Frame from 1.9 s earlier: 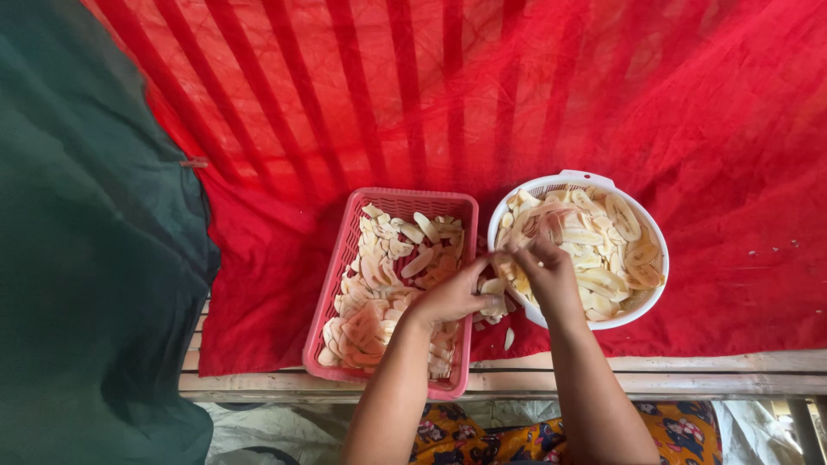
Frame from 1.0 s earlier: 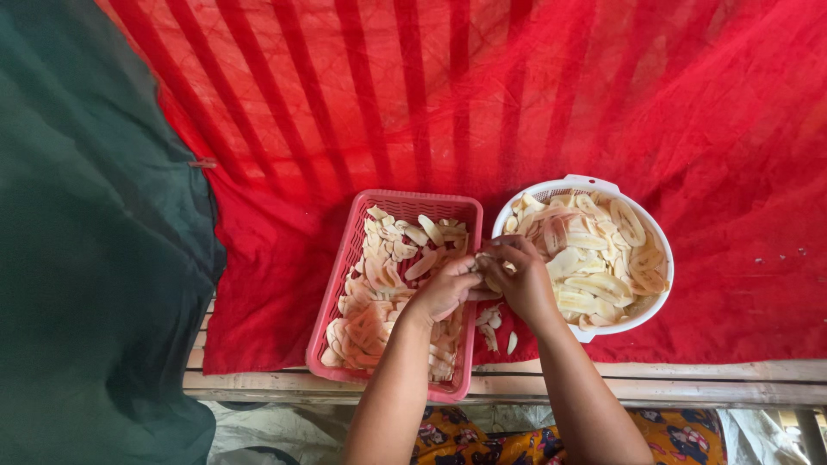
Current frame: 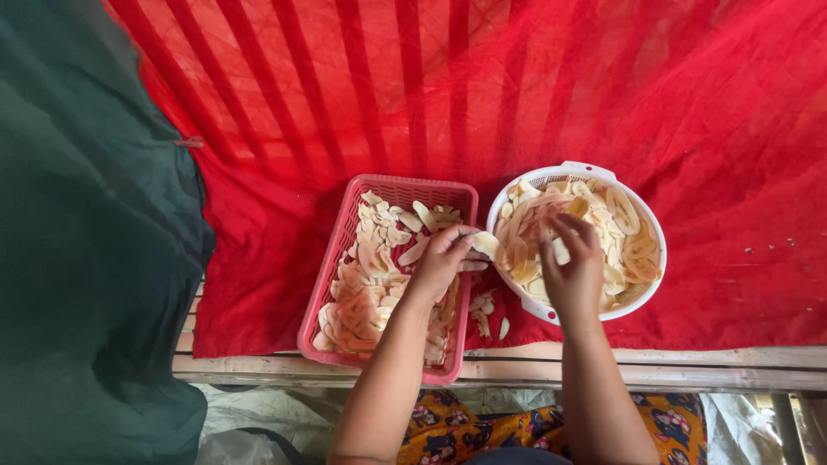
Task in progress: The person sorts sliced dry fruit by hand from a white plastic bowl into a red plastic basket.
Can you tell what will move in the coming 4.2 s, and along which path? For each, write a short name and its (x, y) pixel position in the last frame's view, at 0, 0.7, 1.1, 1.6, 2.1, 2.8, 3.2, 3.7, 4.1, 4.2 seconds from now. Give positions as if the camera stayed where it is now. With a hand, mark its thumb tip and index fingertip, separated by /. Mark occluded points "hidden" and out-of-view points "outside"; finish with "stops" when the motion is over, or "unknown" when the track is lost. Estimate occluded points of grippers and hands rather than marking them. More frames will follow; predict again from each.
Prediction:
small stack of banana slices: (483, 243) (449, 278) (481, 263) hidden hidden hidden hidden hidden hidden hidden
few pale banana slices: hidden hidden hidden hidden hidden hidden (428, 243) (464, 251) stops
left hand: (471, 236)/(482, 234) (449, 284)/(451, 274) (475, 262)/(470, 254) (423, 290)/(405, 259) (440, 267)/(413, 252) (440, 280)/(442, 252) (431, 236)/(432, 222) (473, 255)/(471, 223) (463, 247)/(464, 236) (459, 238)/(461, 235)
right hand: (539, 236)/(548, 215) (568, 244)/(571, 216) (486, 268)/(485, 240) (552, 238)/(558, 217) (549, 240)/(553, 220) (537, 243)/(540, 223) (487, 251)/(486, 231) (474, 251)/(476, 238) (482, 245)/(479, 239) (482, 246)/(479, 241)

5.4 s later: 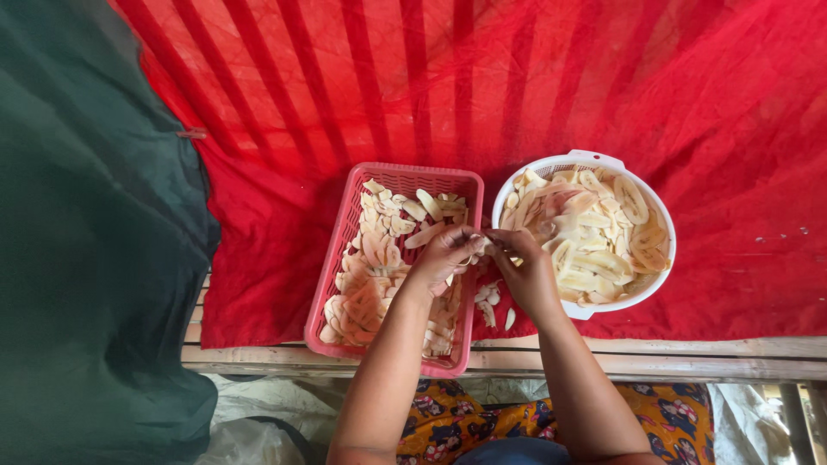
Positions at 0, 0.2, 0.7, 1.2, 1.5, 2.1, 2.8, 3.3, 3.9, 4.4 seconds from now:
few pale banana slices: (473, 249) (454, 252) (461, 266) (494, 241) (546, 225) hidden hidden hidden hidden hidden
handful of banana slices: hidden hidden hidden hidden hidden hidden (457, 222) (447, 226) (450, 238) (457, 242)
left hand: (479, 241)/(481, 241) (467, 225)/(473, 231) (461, 218)/(483, 222) (481, 245)/(483, 226) (472, 248)/(483, 219) (414, 200)/(403, 185) (454, 231)/(458, 200) (460, 227)/(434, 208) (471, 229)/(453, 235) (489, 242)/(457, 232)
right hand: (494, 249)/(495, 231) (532, 230)/(530, 217) (470, 268)/(467, 255) (517, 250)/(516, 240) (570, 231)/(566, 218) (610, 211)/(611, 198) (589, 222)/(588, 209) (588, 224)/(586, 211) stops

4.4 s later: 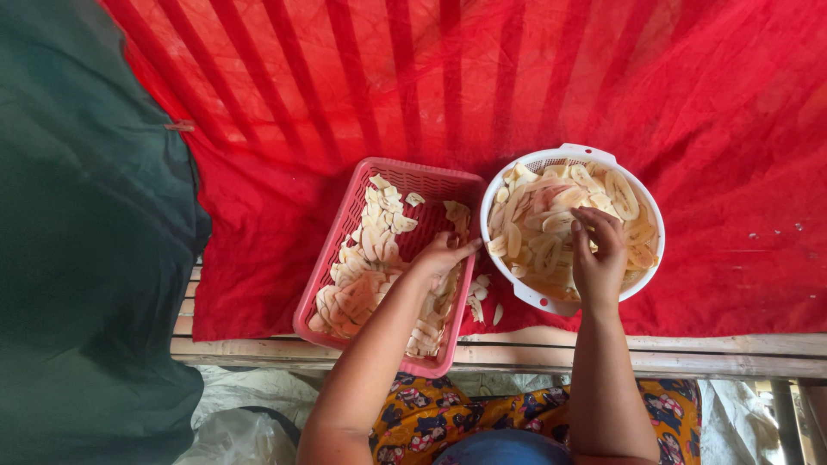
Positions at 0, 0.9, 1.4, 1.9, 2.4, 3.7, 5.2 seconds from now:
handful of banana slices: (451, 243) (444, 223) (449, 224) (441, 226) (445, 229) (452, 230) (462, 243)
left hand: (483, 242)/(451, 233) (451, 225)/(438, 207) (448, 220)/(450, 211) (438, 224)/(450, 203) (457, 233)/(452, 205) (467, 228)/(463, 213) (465, 227)/(476, 208)
right hand: (576, 223)/(573, 211) (470, 235)/(474, 211) (475, 215)/(476, 210) (574, 194)/(580, 176) (477, 229)/(472, 218) (474, 246)/(479, 225) (554, 214)/(555, 209)

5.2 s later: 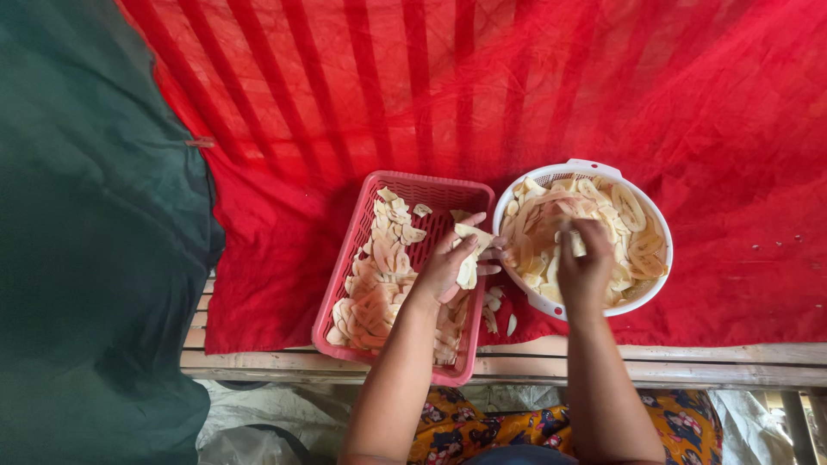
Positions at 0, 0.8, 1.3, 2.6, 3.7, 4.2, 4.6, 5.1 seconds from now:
handful of banana slices: (470, 253) (480, 261) (475, 283) (484, 272) (482, 268) (473, 255) (477, 250) (474, 258)
left hand: (473, 237)/(484, 218) (485, 244)/(505, 231) (492, 262)/(506, 258) (483, 281)/(490, 227) (493, 263)/(496, 244) (468, 239)/(473, 224) (462, 232)/(476, 220) (463, 230)/(490, 214)
right hand: (562, 223)/(563, 219) (568, 226)/(569, 211) (528, 240)/(526, 231) (494, 259)/(496, 247) (534, 247)/(532, 229) (507, 255)/(511, 243) (503, 254)/(512, 245) (508, 249)/(510, 240)

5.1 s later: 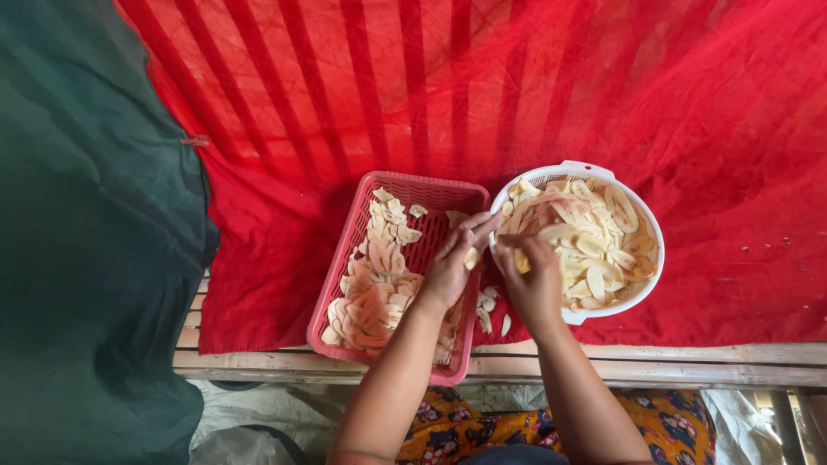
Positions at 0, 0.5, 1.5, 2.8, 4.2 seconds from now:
large clump of banana slices: hidden hidden (368, 303) (440, 233) (433, 227)
left hand: (459, 231)/(487, 214) (449, 239)/(447, 221) (373, 327)/(366, 296) (426, 222)/(433, 209) (418, 223)/(430, 213)
right hand: (505, 249)/(506, 241) (537, 244)/(534, 236) (555, 235)/(553, 225) (458, 257)/(458, 235) (552, 214)/(554, 197)

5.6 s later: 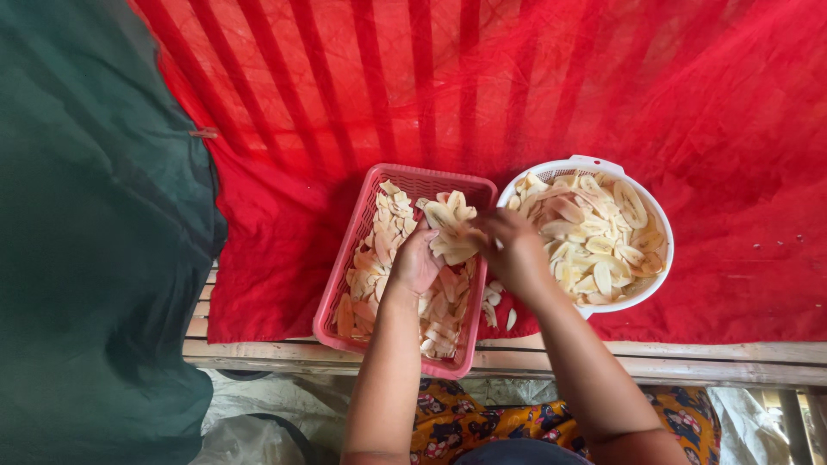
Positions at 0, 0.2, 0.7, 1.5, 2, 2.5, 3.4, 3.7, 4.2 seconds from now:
large clump of banana slices: (451, 226) (450, 226) (456, 228) (457, 227) (458, 231) (465, 234) (471, 233) (470, 235) (471, 227)
left hand: (434, 233)/(445, 208) (436, 232)/(448, 222) (448, 236)/(453, 220) (434, 220)/(454, 222) (438, 222)/(453, 219) (441, 223)/(459, 217) (461, 236)/(469, 219) (463, 237)/(468, 219) (466, 238)/(467, 229)
right hand: (474, 239)/(471, 225) (452, 246)/(450, 233) (468, 235)/(464, 224) (466, 258)/(457, 242) (465, 256)/(457, 240) (503, 216)/(499, 205) (486, 200)/(486, 197) (477, 201)/(479, 201) (490, 185)/(493, 186)

